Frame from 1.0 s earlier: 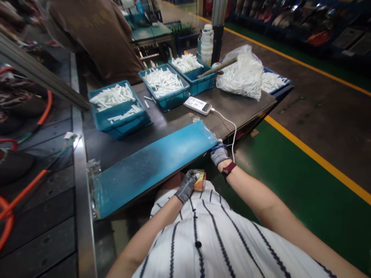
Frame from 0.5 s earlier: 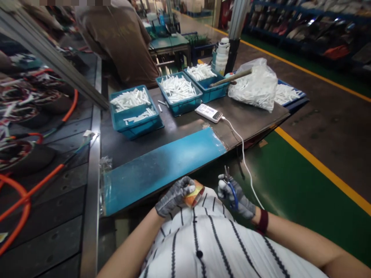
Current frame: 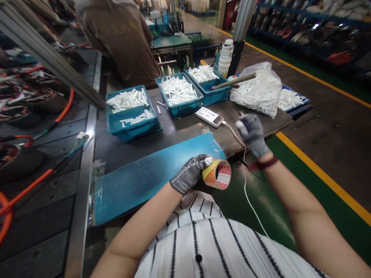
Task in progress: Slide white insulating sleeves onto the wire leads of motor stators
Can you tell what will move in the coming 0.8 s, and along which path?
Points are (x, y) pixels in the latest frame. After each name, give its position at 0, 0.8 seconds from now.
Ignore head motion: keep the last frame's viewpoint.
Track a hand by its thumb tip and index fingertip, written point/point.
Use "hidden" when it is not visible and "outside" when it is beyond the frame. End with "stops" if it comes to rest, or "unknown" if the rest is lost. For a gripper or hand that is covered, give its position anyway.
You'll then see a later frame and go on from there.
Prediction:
roll of clear tape with orange core: (217, 174) (233, 161)
right hand: (236, 132)/(237, 127) (233, 164)/(230, 163)

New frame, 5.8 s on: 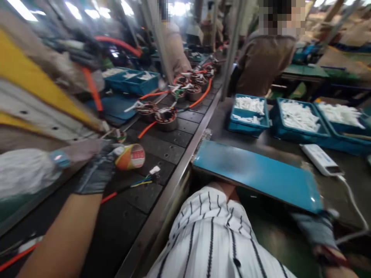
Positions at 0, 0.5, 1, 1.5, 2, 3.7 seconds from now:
motor stator with orange cable: (166, 119) (166, 119) (166, 119) (161, 126) (170, 135) (226, 144)

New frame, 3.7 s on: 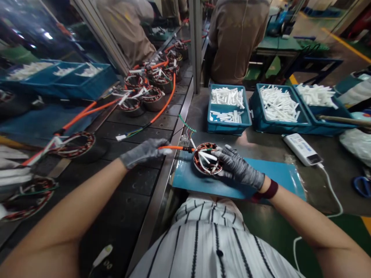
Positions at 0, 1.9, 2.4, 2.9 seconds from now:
motor stator with orange cable: (208, 159) (204, 160) (204, 160) (200, 164)
left hand: (171, 150)/(169, 149) (153, 107)/(157, 109) (201, 152)/(198, 156) unknown
right hand: (217, 174)/(210, 153) (223, 168)/(211, 154) (213, 152)/(209, 152) (204, 167)/(201, 166)

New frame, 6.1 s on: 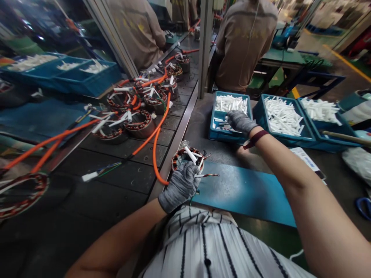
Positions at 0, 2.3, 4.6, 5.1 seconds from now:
motor stator with orange cable: (188, 163) (191, 162) (206, 169) (217, 168)
left hand: (196, 173)/(197, 171) (194, 161)/(199, 159) unknown

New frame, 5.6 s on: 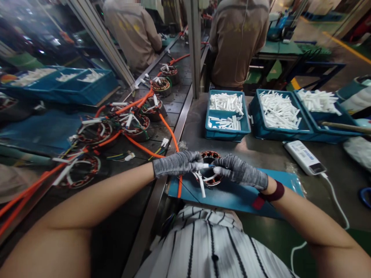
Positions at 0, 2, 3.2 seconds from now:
motor stator with orange cable: (209, 168) (189, 155) (190, 159)
left hand: (203, 166)/(201, 169) (198, 168)/(202, 164) (200, 167)/(203, 162)
right hand: (214, 170)/(207, 170) (220, 130)/(222, 126) (200, 168)/(200, 168)

